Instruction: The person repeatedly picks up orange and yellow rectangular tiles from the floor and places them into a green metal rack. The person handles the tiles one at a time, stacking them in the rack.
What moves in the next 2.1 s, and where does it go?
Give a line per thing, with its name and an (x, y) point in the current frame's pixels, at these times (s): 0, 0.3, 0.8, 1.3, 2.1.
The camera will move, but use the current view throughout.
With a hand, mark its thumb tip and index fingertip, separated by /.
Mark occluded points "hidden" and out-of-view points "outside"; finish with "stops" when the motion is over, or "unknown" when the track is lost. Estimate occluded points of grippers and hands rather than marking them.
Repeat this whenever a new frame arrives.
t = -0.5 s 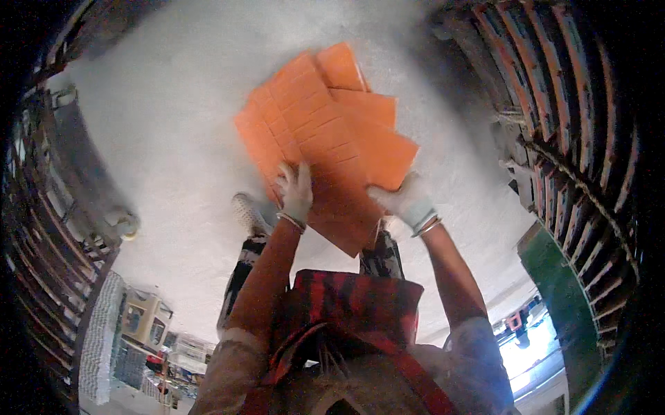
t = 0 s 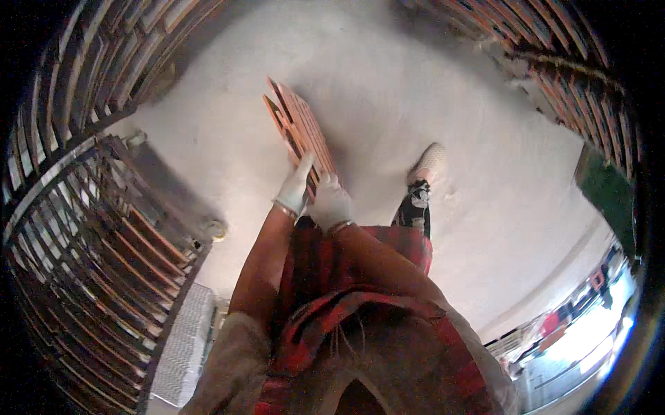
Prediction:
stack of orange tiles: (303, 137) (300, 136) (296, 148) (275, 156) (286, 165)
left hand: (308, 155)/(316, 151) (306, 157)/(280, 152) (309, 167)/(289, 165) (264, 188)/(251, 205) (256, 138)/(235, 133)
right hand: (311, 197)/(327, 176) (304, 216)/(311, 180) (337, 198)/(318, 198) (304, 198)/(294, 194) (304, 198)/(293, 197)

